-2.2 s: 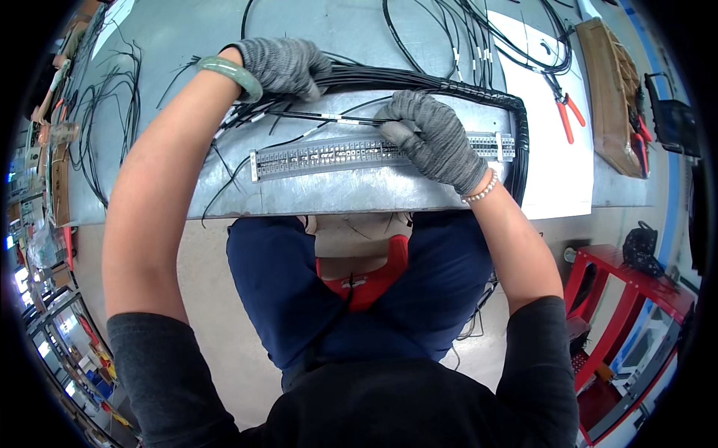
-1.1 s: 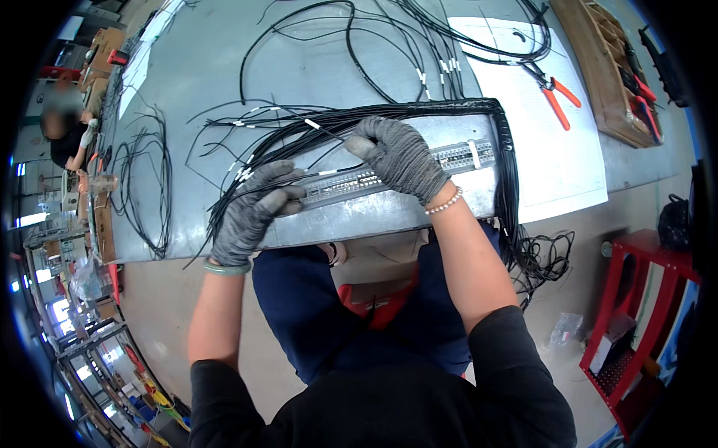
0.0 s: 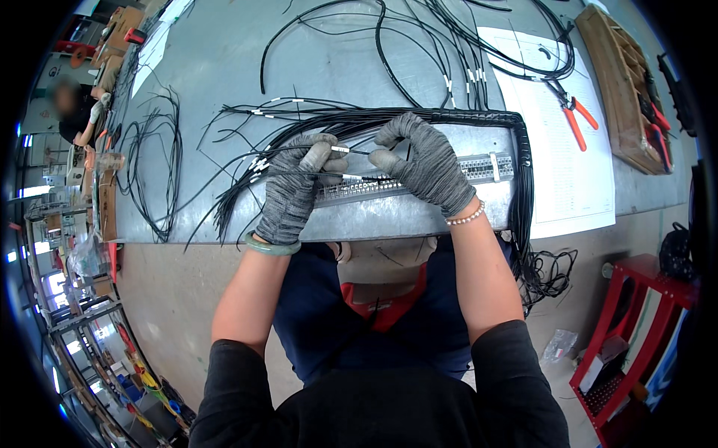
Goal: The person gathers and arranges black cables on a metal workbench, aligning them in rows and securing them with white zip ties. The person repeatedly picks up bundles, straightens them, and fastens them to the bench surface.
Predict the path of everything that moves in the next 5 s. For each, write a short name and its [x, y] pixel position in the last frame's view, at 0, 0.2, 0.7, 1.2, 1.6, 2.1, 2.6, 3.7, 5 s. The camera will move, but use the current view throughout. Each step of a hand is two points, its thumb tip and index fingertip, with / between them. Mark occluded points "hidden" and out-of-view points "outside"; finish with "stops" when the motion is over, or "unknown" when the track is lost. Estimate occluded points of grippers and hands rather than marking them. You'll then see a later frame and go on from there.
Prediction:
large black cable bundle: [376, 116] [376, 116] [402, 116] [412, 113] [413, 116] [420, 113] [420, 113] [422, 111] [382, 124]
thin black wire with white label: [340, 149] [344, 150] [346, 161] [346, 161] [346, 161] [346, 161] [346, 161] [436, 123] [411, 145]
thin black wire with white label: [351, 177] [353, 178] [334, 180] stops
left hand: [326, 146]/[332, 141] [328, 143]/[334, 139] [364, 224]/[372, 197] [391, 115]/[392, 97] [401, 121]/[402, 106] [402, 121]/[404, 109] [404, 120]/[405, 109] [403, 123]/[405, 114] [399, 101]/[385, 112]
right hand: [376, 155]/[382, 141] [368, 161]/[372, 146] [454, 100]/[457, 107] [475, 93]/[469, 98] [487, 90]/[475, 96] [499, 90]/[487, 93] [504, 89]/[494, 95] [477, 89]/[468, 97] [395, 142]/[395, 134]

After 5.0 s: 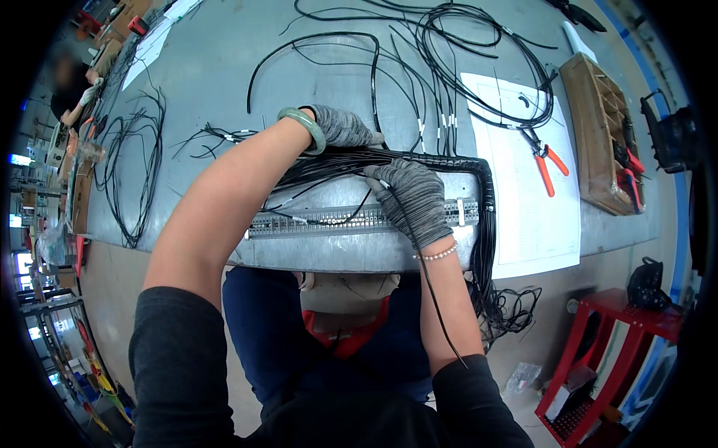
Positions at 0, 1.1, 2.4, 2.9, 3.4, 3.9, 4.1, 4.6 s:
large black cable bundle: [359, 160] [356, 155] [358, 162] [377, 161] [362, 162] [360, 162] [361, 162] [354, 163]
thin black wire with white label: [385, 185] [368, 194] [400, 117] [423, 117] [345, 109] [397, 86] [392, 87] [339, 81]
left hand: [378, 140]/[364, 148] [351, 135]/[347, 130] [407, 94]/[418, 79] [434, 117]/[436, 110] [348, 128]/[335, 118] [403, 26]/[418, 18] [390, 68]/[404, 62] [296, 190]/[305, 183]
right hand: [370, 181]/[370, 172] [352, 181]/[353, 171] [367, 173]/[376, 152] [369, 168]/[384, 144] [367, 168]/[373, 153] [368, 169]/[373, 152] [370, 169]/[375, 152] [371, 161]/[376, 146]

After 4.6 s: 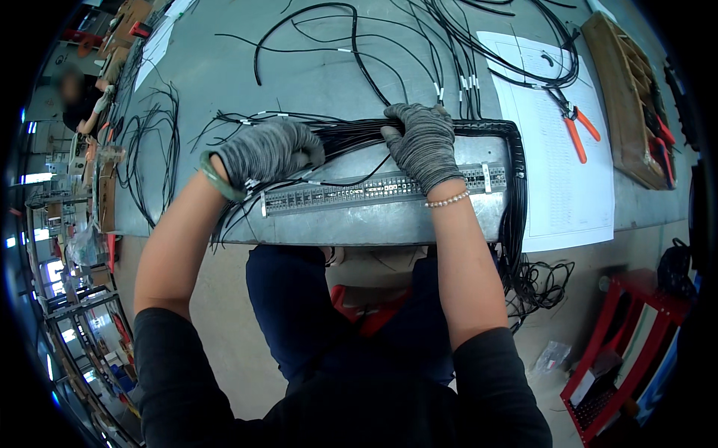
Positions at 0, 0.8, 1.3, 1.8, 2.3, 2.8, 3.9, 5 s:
large black cable bundle: [368, 131] [386, 132] [403, 125] [408, 122] [397, 128] stops
thin black wire with white label: [314, 183] [388, 217] [453, 222] [439, 227] [423, 218] [415, 167] [410, 159] [414, 161]
left hand: [310, 163]/[319, 156] [359, 208]/[362, 201] [400, 134]/[396, 114] [399, 133]/[404, 124] [400, 133]/[405, 125] [392, 142]/[397, 133] [380, 148]/[379, 131] [372, 140]/[372, 131]
right hand: [387, 128]/[391, 113] [394, 223]/[394, 204] [433, 204]/[440, 206] [418, 213]/[430, 207] [419, 213]/[412, 202] [401, 211]/[412, 186] [418, 127]/[429, 137] [424, 123]/[433, 134]

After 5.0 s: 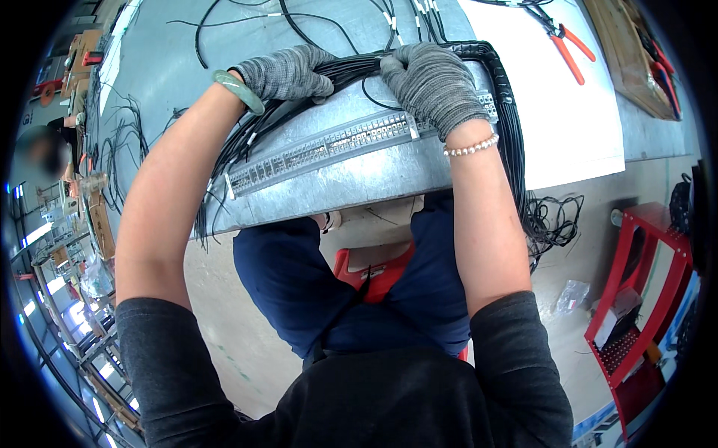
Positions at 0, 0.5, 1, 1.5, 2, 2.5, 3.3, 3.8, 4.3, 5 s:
large black cable bundle: [359, 66] [356, 68] [345, 70] [338, 69] [321, 80] [332, 76] [351, 70] [355, 74] [356, 73] [361, 75]
thin black wire with white label: [274, 15] [274, 15] [274, 15] [274, 15] [274, 15] [274, 15] [274, 15] [274, 15] [274, 15] outside
thin black wire with white label: [379, 103] [374, 102] [317, 55] [287, 49] outside hidden outside [345, 13] [337, 4] [351, 24]
left hand: [330, 91]/[331, 81] [332, 75]/[321, 52] [291, 18]/[294, 4] [272, 34]/[269, 28] outside [550, 67]/[582, 54] [347, 43]/[337, 45] [348, 48]/[337, 58] [362, 27]/[356, 42] outside
right hand: [383, 58]/[399, 70] [373, 69]/[393, 78] [376, 52]/[377, 39] [367, 71]/[360, 58] [358, 75]/[358, 61] outside outside [380, 72]/[388, 53] [382, 77]/[388, 61] [385, 76]/[392, 62]

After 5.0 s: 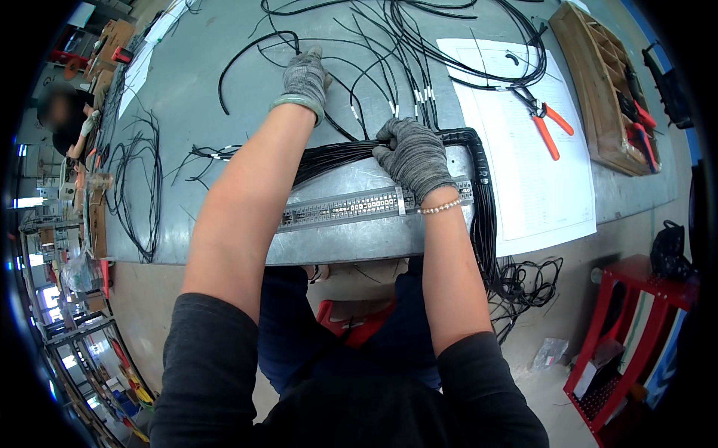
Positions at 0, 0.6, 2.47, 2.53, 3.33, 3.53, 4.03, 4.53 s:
thin black wire with white label: [317, 58] [354, 51] [332, 122] [332, 122] hidden hidden hidden hidden
thin black wire with white label: [355, 112] [355, 112] [355, 112] [355, 112] [369, 95] [366, 107] [378, 117] [393, 115]
left hand: [315, 50]/[315, 60] [361, 29]/[365, 25] [269, 33]/[263, 36] [282, 55]/[266, 60] [371, 103]/[359, 96] [377, 100]/[365, 100] [380, 98]/[372, 97] [400, 98]/[396, 91]
right hand: [377, 152]/[384, 139] [388, 88]/[403, 64] [378, 125]/[380, 124] [379, 124]/[379, 124] [371, 152]/[383, 128] [377, 146]/[388, 125] [379, 149]/[391, 128] [399, 94]/[415, 85]

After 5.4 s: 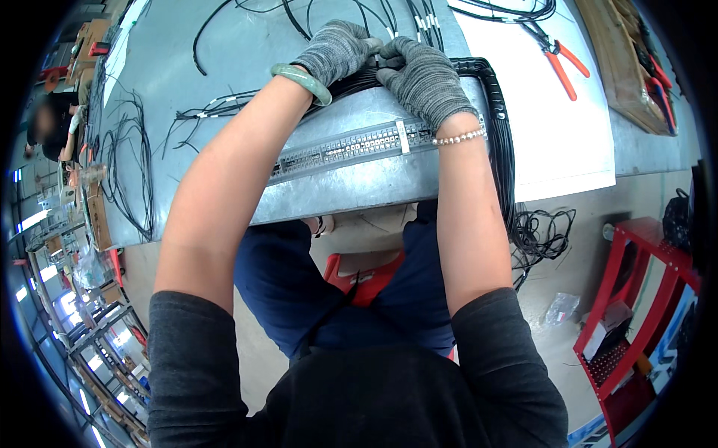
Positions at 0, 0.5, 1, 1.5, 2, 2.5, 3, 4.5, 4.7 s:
large black cable bundle: [359, 82] [352, 82] [354, 82] [361, 82] [376, 81] [376, 81] [367, 83] [386, 71] [388, 69]
thin black wire with white label: hidden [333, 56] [349, 33] [366, 30] [382, 37] [380, 43] [370, 44] [370, 25] [370, 25]
thin black wire with white label: [366, 25] [384, 41] stops
left hand: [379, 45]/[367, 53] [336, 25]/[326, 25] [358, 47]/[352, 59] [377, 33]/[372, 38] [384, 48]/[373, 45] [379, 50]/[370, 46] [374, 44]/[367, 46] [382, 80]/[373, 60] [376, 79]/[368, 60]
right hand: [380, 71]/[386, 56] [375, 79]/[379, 68] [374, 78]/[379, 66] [376, 70]/[378, 63] [389, 5]/[390, 20] [392, 27]/[392, 23] [386, 60]/[386, 58] [399, 74]/[397, 57] [396, 78]/[398, 55]

